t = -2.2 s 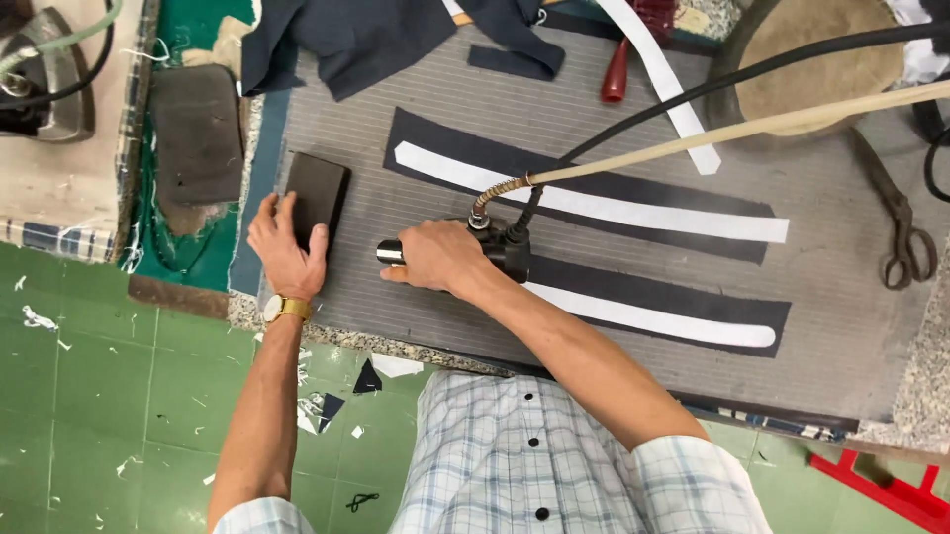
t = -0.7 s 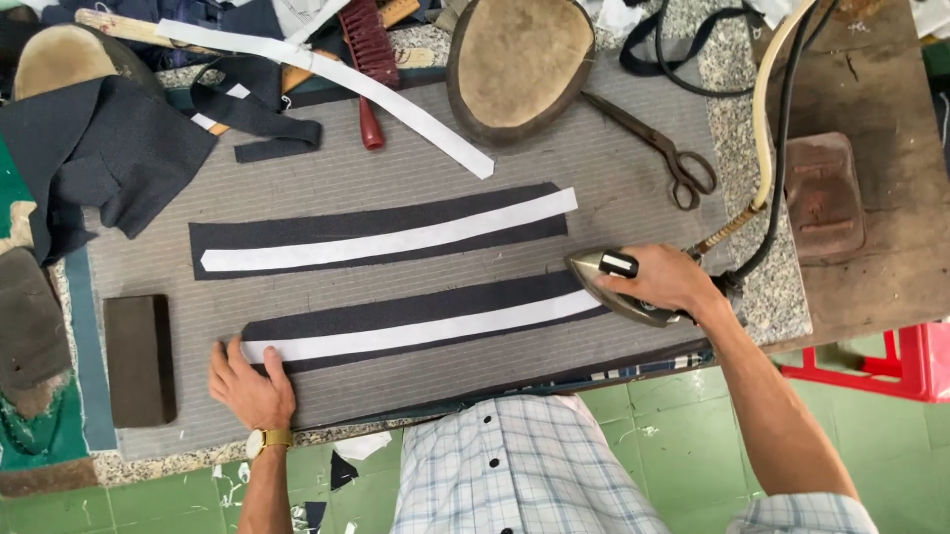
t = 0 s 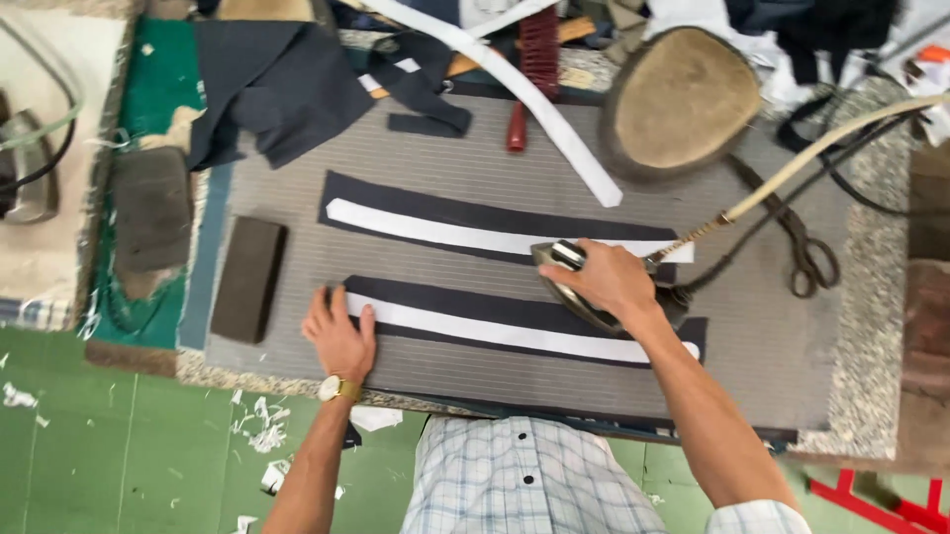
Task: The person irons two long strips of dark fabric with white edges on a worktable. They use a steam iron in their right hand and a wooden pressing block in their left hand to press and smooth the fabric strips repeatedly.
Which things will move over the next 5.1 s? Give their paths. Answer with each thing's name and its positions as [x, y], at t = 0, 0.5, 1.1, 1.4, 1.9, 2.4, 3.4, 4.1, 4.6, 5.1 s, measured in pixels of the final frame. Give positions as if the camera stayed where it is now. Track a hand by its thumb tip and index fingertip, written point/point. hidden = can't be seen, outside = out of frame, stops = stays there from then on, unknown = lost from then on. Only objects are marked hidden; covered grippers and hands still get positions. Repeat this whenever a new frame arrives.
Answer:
steam iron with hose: [606, 291] [429, 224] [353, 199] [349, 203] [376, 213] [515, 243] [736, 293] [625, 272] [627, 256] [624, 250]
loose white interfacing strip: [497, 67] [497, 67] [497, 67] [497, 67] [497, 67] [497, 67] [497, 67] [497, 67] [519, 56] outside
left hand: [370, 306]/[341, 287] [367, 306]/[341, 287] [363, 306]/[337, 287] [362, 308]/[336, 290] [363, 308]/[336, 290] [366, 307]/[338, 292] [369, 308]/[340, 291] [374, 284]/[358, 263] [488, 102]/[503, 63] outside
right hand: [542, 270]/[573, 260] [368, 225]/[393, 217] [286, 201]/[320, 193] [272, 204]/[318, 187] [296, 219]/[345, 198] [448, 237]/[488, 246] [690, 250]/[739, 271] [558, 261]/[595, 271] [555, 248]/[592, 261] [558, 242]/[593, 256]

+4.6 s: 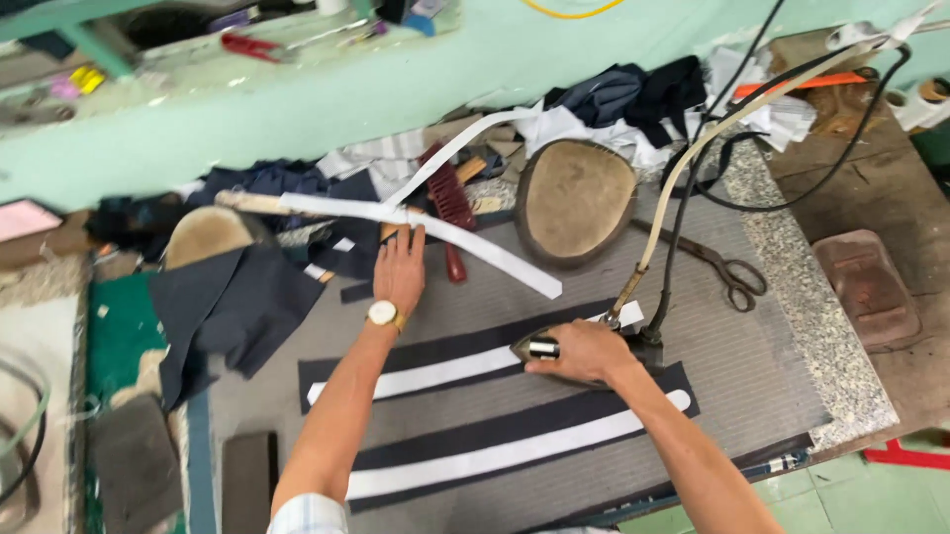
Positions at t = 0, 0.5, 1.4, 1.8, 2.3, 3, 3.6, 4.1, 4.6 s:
steam iron with hose: [585, 353] [581, 343] [586, 343] [586, 347] [509, 376] [323, 397] [363, 390] [537, 368] [635, 357]
loose white interfacing strip: [430, 225] [462, 84] [500, 104] [347, 204] stops
left hand: [419, 256]/[420, 225] [402, 81]/[403, 58] [435, 171]/[427, 128] [403, 358]/[392, 341] [340, 502]/[322, 486] [339, 507]/[319, 493] [340, 509]/[320, 491] [343, 507]/[324, 490] [446, 387]/[436, 371]
right hand: [521, 371]/[558, 364] [523, 359]/[558, 356] [528, 353]/[557, 351] [526, 364]/[556, 358] [452, 401]/[482, 390] [257, 434]/[291, 402] [299, 426]/[337, 404] [481, 398]/[505, 379] [583, 361]/[615, 360]

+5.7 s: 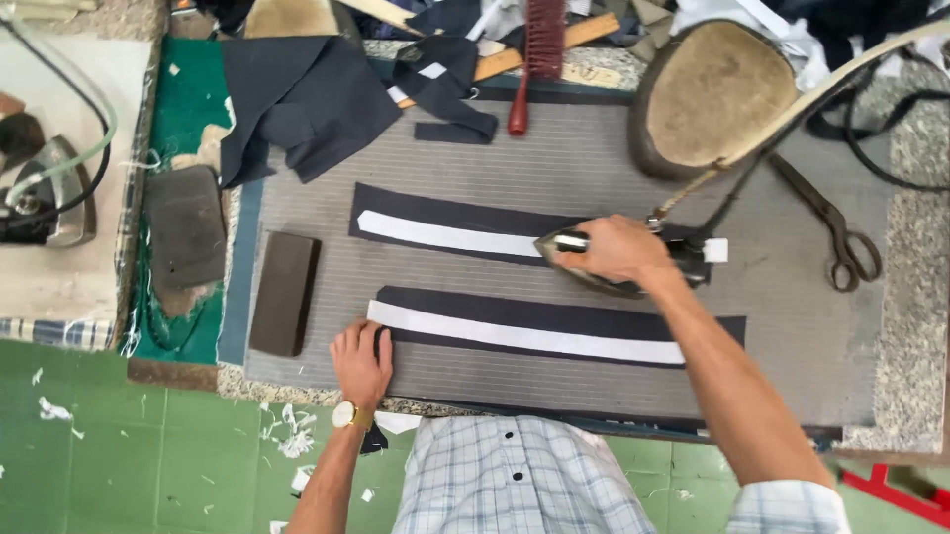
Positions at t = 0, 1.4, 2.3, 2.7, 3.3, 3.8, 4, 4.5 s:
steam iron with hose: [617, 257] [379, 222] [429, 239] [541, 258] [755, 258] [750, 259] [720, 261] [517, 250]
right hand: [553, 262]/[580, 261] [305, 227]/[342, 209] [367, 236]/[395, 234] [482, 271]/[508, 274] [700, 252]/[730, 255] [694, 250]/[731, 257] [666, 263]/[698, 265] [461, 257]/[488, 253]

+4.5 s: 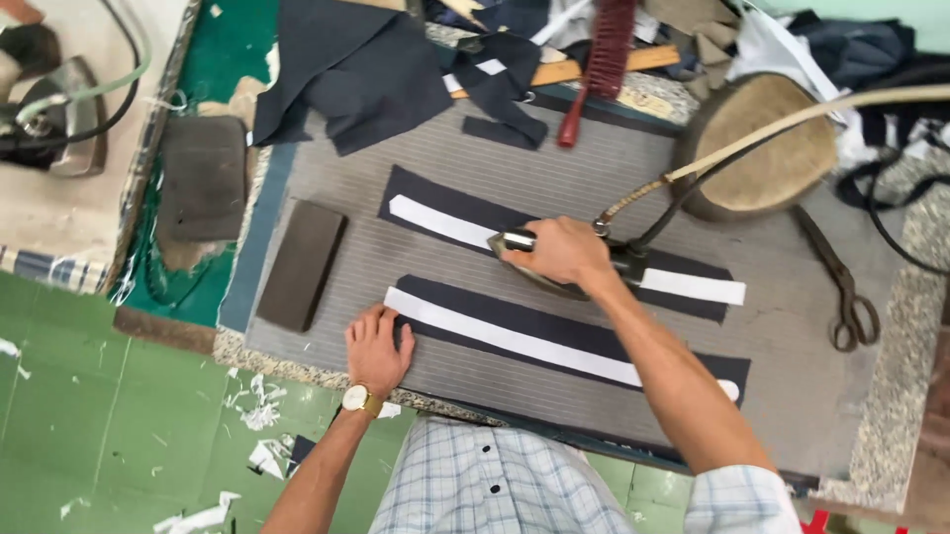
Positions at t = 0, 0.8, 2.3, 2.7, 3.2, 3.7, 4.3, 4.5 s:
steam iron with hose: [564, 260] [431, 206] [745, 295] [778, 304] [722, 294] [537, 249] [425, 201] [418, 198]
right hand: [507, 257]/[532, 258] [362, 201]/[398, 201] [688, 274]/[707, 283] [728, 284]/[750, 294] [671, 291]/[700, 293] [478, 247]/[507, 246] [361, 190]/[391, 189] [355, 185]/[382, 182]

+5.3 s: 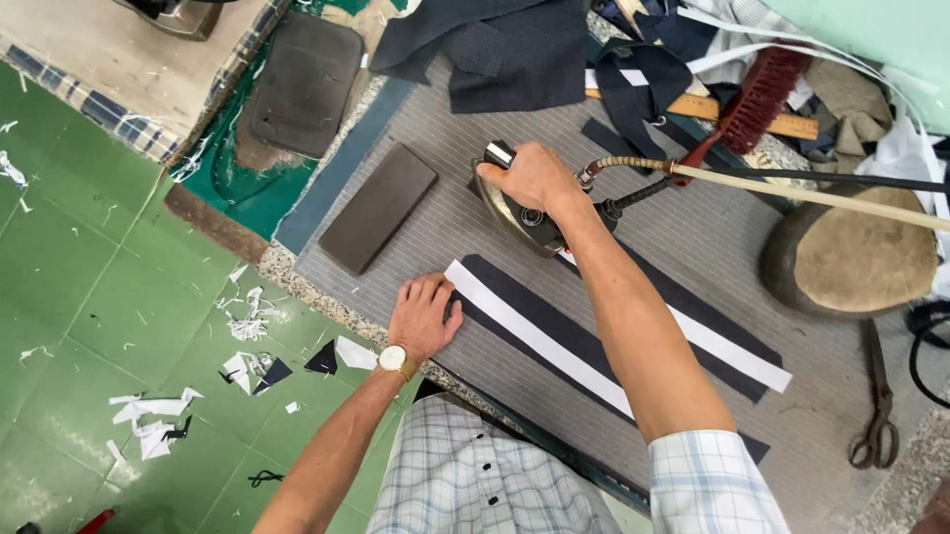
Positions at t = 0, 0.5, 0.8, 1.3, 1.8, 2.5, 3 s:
steam iron with hose: [537, 199] [647, 301] [764, 371] [842, 412] [800, 392] [618, 267] [547, 197]
right hand: [485, 170]/[509, 181] [593, 279]/[611, 293] [707, 342]/[724, 360] [798, 389]/[812, 400] [755, 368]/[788, 390] [565, 253]/[584, 254] [491, 168]/[516, 171]

